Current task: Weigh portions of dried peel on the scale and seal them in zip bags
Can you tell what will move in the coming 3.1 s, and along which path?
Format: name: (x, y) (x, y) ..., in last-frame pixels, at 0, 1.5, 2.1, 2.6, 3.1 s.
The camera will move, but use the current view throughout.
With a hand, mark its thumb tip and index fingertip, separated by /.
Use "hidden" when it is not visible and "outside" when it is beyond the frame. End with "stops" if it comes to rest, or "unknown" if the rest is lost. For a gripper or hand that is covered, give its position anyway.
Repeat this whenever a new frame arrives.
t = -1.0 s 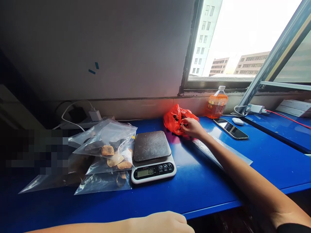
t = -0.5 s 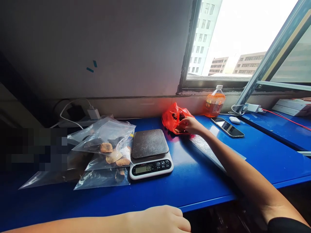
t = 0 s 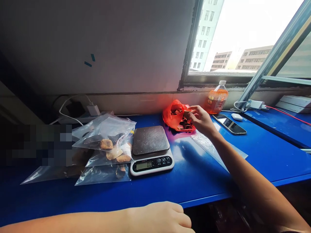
digital kitchen scale: (152, 150) (152, 150) (155, 148) (159, 145) (158, 148)
tan dried peel piece: (187, 116) (157, 139) stops
filled zip bag of peel: (104, 133) (104, 133) (104, 133) (105, 131) (96, 131)
filled zip bag of pale peel: (113, 155) (113, 155) (113, 155) (117, 143) (120, 131)
right hand: (189, 113)/(188, 111) (191, 122)/(185, 121) (177, 137)/(169, 137) (177, 135)/(168, 130) (174, 134)/(168, 130)

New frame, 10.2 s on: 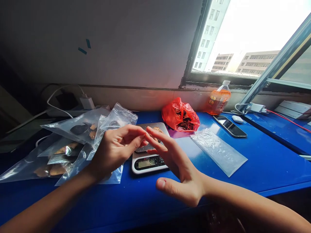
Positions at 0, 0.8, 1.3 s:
left hand: (147, 138)/(147, 135) (147, 137)/(144, 137) (147, 144)/(144, 146)
right hand: (156, 192)/(151, 133) (154, 181)/(137, 145) (180, 120)/(173, 110)

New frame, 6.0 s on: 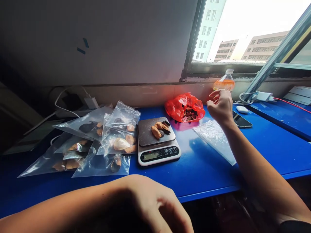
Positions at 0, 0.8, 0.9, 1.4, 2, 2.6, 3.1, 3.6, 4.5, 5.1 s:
clear zip bag: (215, 139) (215, 139) (215, 139) (220, 143) hidden (195, 202) (189, 198) (180, 191) (190, 197) (166, 195)
left hand: outside outside outside outside (166, 183)/(170, 187) (172, 175)/(171, 180) (167, 179)/(169, 192) (170, 177)/(159, 183) (174, 178)/(170, 186) (163, 163)/(161, 169)
right hand: (211, 103)/(210, 98) (209, 125)/(203, 122) (210, 127)/(203, 123) (205, 127)/(204, 125) (190, 142)/(193, 142) (176, 171)/(179, 172) (187, 184)/(195, 185) (180, 161)/(183, 160) (167, 127)/(167, 127) (185, 158)/(177, 160)

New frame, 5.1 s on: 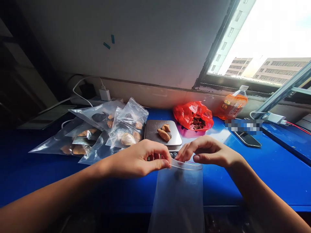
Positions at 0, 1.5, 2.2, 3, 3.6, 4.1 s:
clear zip bag: (178, 197) (155, 190) (139, 192) (159, 152) (176, 175) (181, 181)
tan dried peel piece: (164, 135) (170, 145) (170, 156) (170, 171) (191, 184) (196, 191)
curled brown dried peel piece: (166, 128) (179, 146) (170, 155) (160, 165) (181, 179) (185, 184)
dark dried peel piece: hidden (149, 219) (128, 216) (153, 175) (179, 194) (183, 199)
left hand: (170, 165)/(167, 171) (157, 148)/(156, 154) (159, 144)/(156, 151) (149, 121)/(149, 117) (156, 137)/(159, 133) (162, 140)/(160, 137)
right hand: (195, 164)/(186, 164) (181, 153)/(175, 148) (176, 162)/(163, 143) (179, 124)/(181, 120) (170, 137)/(166, 133) (166, 142)/(162, 141)

